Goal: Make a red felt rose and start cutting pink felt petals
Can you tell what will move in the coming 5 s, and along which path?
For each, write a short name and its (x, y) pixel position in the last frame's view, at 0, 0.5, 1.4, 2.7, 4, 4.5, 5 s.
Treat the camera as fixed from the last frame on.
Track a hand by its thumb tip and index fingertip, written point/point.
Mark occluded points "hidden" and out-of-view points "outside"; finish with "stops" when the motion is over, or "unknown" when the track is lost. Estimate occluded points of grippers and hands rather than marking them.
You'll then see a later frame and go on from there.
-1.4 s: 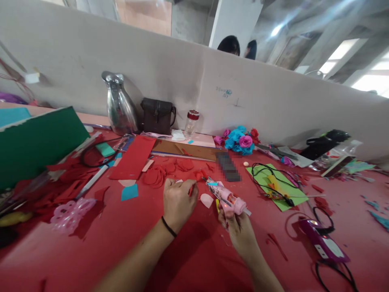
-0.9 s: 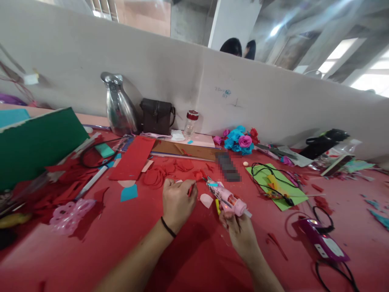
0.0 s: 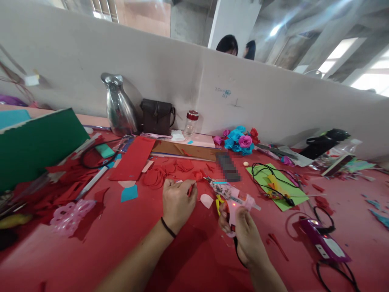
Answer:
pink hot glue gun: (232, 200) (254, 195) (257, 194) (244, 195) (249, 200) (231, 207) (232, 207)
right hand: (242, 205)/(224, 213) (270, 199)/(247, 211) (274, 202)/(251, 216) (236, 214)/(232, 203) (246, 212)/(236, 208) (216, 219)/(219, 217) (218, 216)/(220, 220)

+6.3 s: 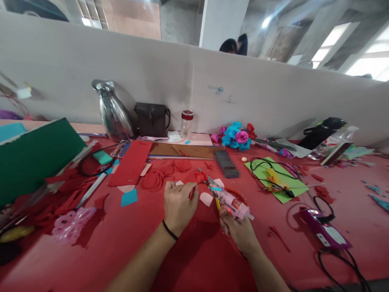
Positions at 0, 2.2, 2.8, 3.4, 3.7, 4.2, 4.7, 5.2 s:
pink hot glue gun: (232, 202) (228, 211) (231, 211) (238, 210) (262, 210) (263, 214) stops
red felt rose: (199, 178) (199, 180) (199, 180) (184, 169) (159, 157) (181, 168) (180, 168) (189, 174)
left hand: (194, 187)/(197, 188) (194, 188)/(196, 189) (193, 187)/(196, 188) (180, 177)/(183, 177) (155, 166)/(158, 164) (176, 173)/(173, 172) (179, 174)/(177, 174) (185, 178)/(182, 178)
right hand: (219, 208)/(225, 221) (211, 210)/(209, 203) (212, 211)/(209, 202) (230, 216)/(230, 203) (269, 213)/(261, 203) (194, 177)/(191, 176) (195, 176)/(192, 177) (195, 178)/(194, 177)

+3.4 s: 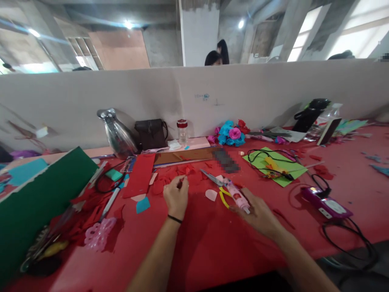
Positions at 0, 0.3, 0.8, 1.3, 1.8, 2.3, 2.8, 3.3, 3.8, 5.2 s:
pink hot glue gun: (237, 197) (263, 196) stops
red felt rose: (186, 171) (163, 165) (183, 171) (182, 171) (191, 175) (193, 175) (195, 175) (192, 175) (190, 174) (194, 170)
left hand: (184, 179)/(186, 179) (161, 173)/(163, 171) (179, 176)/(177, 176) (182, 177)/(180, 177) (188, 179)/(186, 180) (185, 178)/(183, 179) (189, 180)/(186, 179) (187, 179)/(185, 179) (191, 181)/(193, 181) (194, 179)/(195, 182)
right hand: (234, 205)/(232, 195) (272, 197)/(263, 190) (198, 178)/(195, 177) (198, 177)/(195, 178) (198, 177)/(197, 177) (199, 174)/(199, 173) (199, 175)/(201, 173) (200, 173)/(203, 172) (192, 179)/(194, 180) (199, 176)/(201, 175)

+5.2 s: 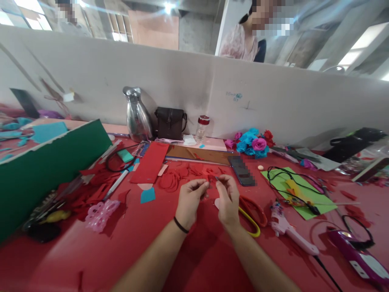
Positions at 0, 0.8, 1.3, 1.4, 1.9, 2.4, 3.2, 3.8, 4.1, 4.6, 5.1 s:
red felt rose: (212, 174) (210, 173) (212, 175) (212, 176) (213, 180) (211, 181) (207, 173) (207, 181) (214, 192) (210, 186) (211, 183)
left hand: (211, 184)/(210, 187) (211, 185)/(203, 184) (209, 182)/(208, 185) (210, 182)/(209, 184) (213, 184)/(212, 182) (214, 185)/(215, 183) (207, 181)/(206, 178) (211, 184)/(209, 181) (213, 193)/(213, 192) (215, 191)/(216, 185) (217, 189)/(216, 182)
right hand: (216, 182)/(217, 180) (211, 183)/(213, 181) (210, 183)/(209, 179) (209, 184)/(207, 179) (207, 185)/(208, 179) (207, 186)/(206, 181) (210, 181)/(208, 183) (217, 182)/(216, 179) (230, 176)/(219, 181) (225, 179)/(223, 186) (227, 178)/(223, 187)

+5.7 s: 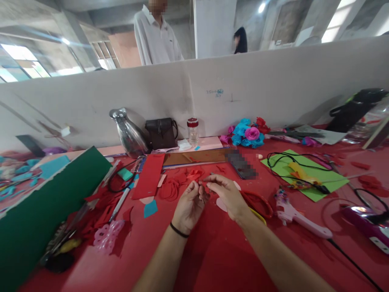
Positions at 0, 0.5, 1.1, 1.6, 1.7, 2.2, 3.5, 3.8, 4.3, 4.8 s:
pink hot glue gun: (291, 214) (291, 214) (291, 214) (291, 214) (291, 214) (291, 214) (238, 205) (236, 202) stops
red felt rose: (202, 186) (201, 177) (198, 180) (198, 185) (198, 186) (194, 175) (201, 178) stops
left hand: (200, 183)/(199, 187) (203, 183)/(202, 188) (204, 187)/(201, 188) (204, 190)/(203, 183) (204, 189)/(203, 182) (200, 183)/(197, 186) (201, 187)/(202, 193) stops
right hand: (207, 184)/(204, 182) (204, 184)/(203, 185) (206, 187)/(202, 189) (205, 193)/(200, 187) (206, 193)/(201, 185) (275, 202)/(270, 192) (228, 211)/(228, 205) (227, 208)/(227, 202) (226, 206)/(227, 203) (228, 207)/(230, 204)

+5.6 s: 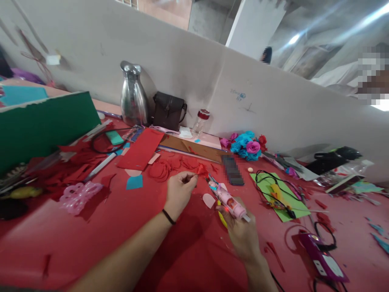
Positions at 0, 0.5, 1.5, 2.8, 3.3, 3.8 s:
right hand: (220, 206)/(220, 204) (219, 202)/(220, 202) (217, 199)/(218, 198) (223, 197)/(226, 199) (223, 203)/(226, 206) (223, 205)/(227, 210)

